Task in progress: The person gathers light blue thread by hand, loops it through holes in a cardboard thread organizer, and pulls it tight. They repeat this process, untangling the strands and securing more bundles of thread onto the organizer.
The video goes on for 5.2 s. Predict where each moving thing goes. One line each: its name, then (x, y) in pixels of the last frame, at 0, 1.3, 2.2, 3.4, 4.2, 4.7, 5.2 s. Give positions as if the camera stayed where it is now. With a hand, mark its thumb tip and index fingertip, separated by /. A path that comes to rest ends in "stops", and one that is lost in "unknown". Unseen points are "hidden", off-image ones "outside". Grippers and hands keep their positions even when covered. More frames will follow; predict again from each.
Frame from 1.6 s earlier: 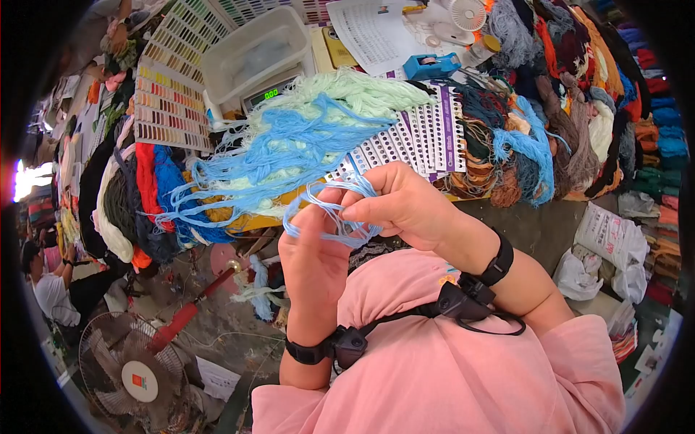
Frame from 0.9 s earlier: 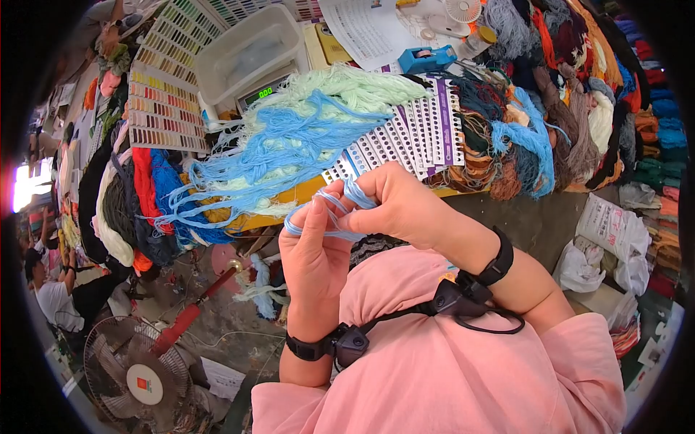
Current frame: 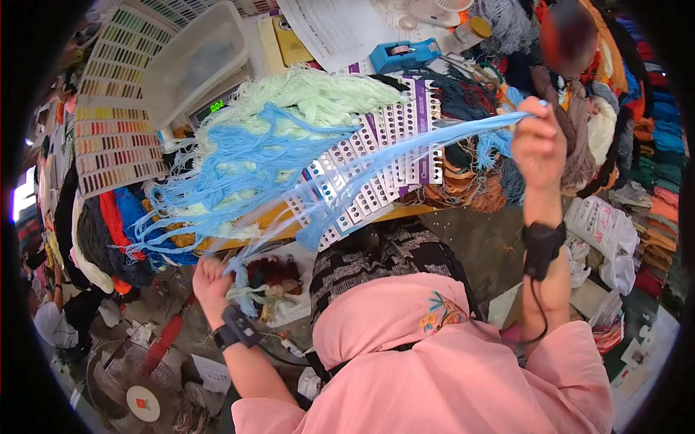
thin light blue thread bundle: (396, 152) (411, 122) (386, 137) (293, 149) (303, 154) (285, 143) (285, 143)
white and purple thread organizer card: (371, 165) (392, 157) stops
left hand: (202, 255)/(202, 269) (377, 122)/(380, 122) (381, 124)/(384, 123) (221, 135)/(229, 131) (279, 138)/(283, 137) unknown
right hand: (547, 106)/(549, 116) (386, 138)/(386, 119) (396, 120)/(390, 111) (386, 128)/(380, 123) (381, 128)/(377, 112) unknown

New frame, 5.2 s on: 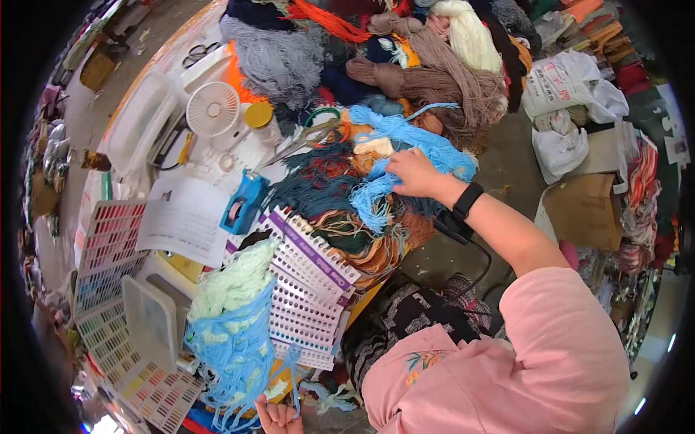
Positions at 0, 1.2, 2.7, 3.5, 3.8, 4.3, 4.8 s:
thick light blue thread skein: (391, 182) (228, 411) (198, 414) outside outside outside outside
left hand: (265, 413)/(270, 408) outside outside unknown
right hand: (396, 181)/(397, 175) outside outside outside outside outside outside

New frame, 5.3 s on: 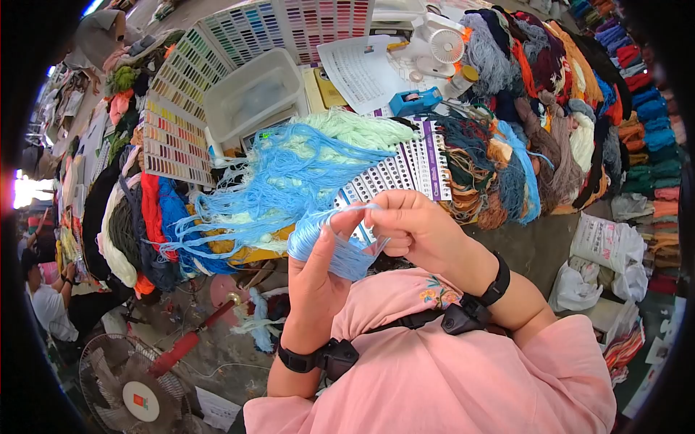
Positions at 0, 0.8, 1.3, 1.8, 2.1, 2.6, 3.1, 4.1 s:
thick light blue thread skein: (329, 241) (326, 239) (324, 245) (319, 250) (323, 252) (319, 261) (314, 264) (308, 259)
left hand: (321, 232)/(346, 208) (323, 223)/(341, 207) (295, 226)/(345, 207) (297, 238)/(333, 223) (311, 245)/(337, 217) (290, 252)/(331, 218) (297, 255)/(326, 226) (307, 249)/(314, 233)
right hand: (376, 211)/(374, 225) (344, 230)/(342, 233) (345, 242)/(337, 242) (359, 228)/(356, 228) (353, 232)/(357, 242) (357, 236)/(351, 245) (341, 252)/(334, 252) (339, 249)/(329, 248)

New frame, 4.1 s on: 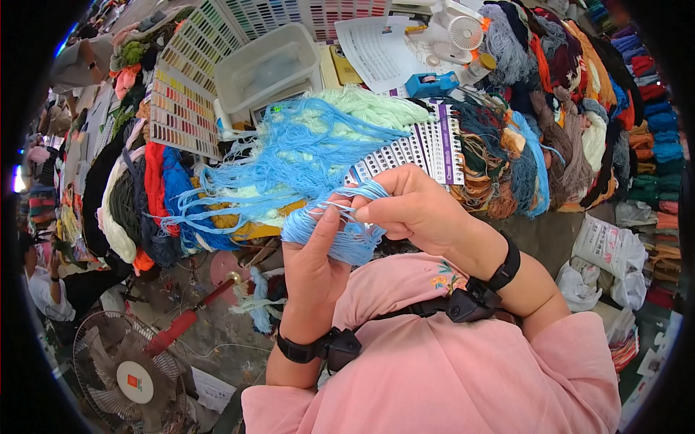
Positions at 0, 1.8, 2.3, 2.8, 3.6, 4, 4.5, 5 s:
thick light blue thread skein: (329, 225) (238, 232) (383, 128) (391, 123) (400, 116) (405, 120) (323, 159) (396, 126)
light blue thread strands: hidden (548, 124) (469, 106) (461, 112) (455, 114) (446, 119) (382, 130) (418, 127)
white and purple thread organizer card: (410, 152) (410, 152) (427, 160) (432, 162) (430, 158) stops
left hand: (328, 214)/(336, 197) (172, 244)/(171, 241) (423, 129)/(420, 134) (422, 127)/(423, 129) (416, 122)/(418, 123) (424, 126)/(423, 130) (298, 120)/(302, 120) (405, 129)/(404, 133)
right hand: (364, 215)/(353, 214) (589, 101)/(585, 98) (431, 128)/(433, 125) (429, 140)/(428, 127) (431, 132)/(429, 123) (426, 131)/(420, 126) stops

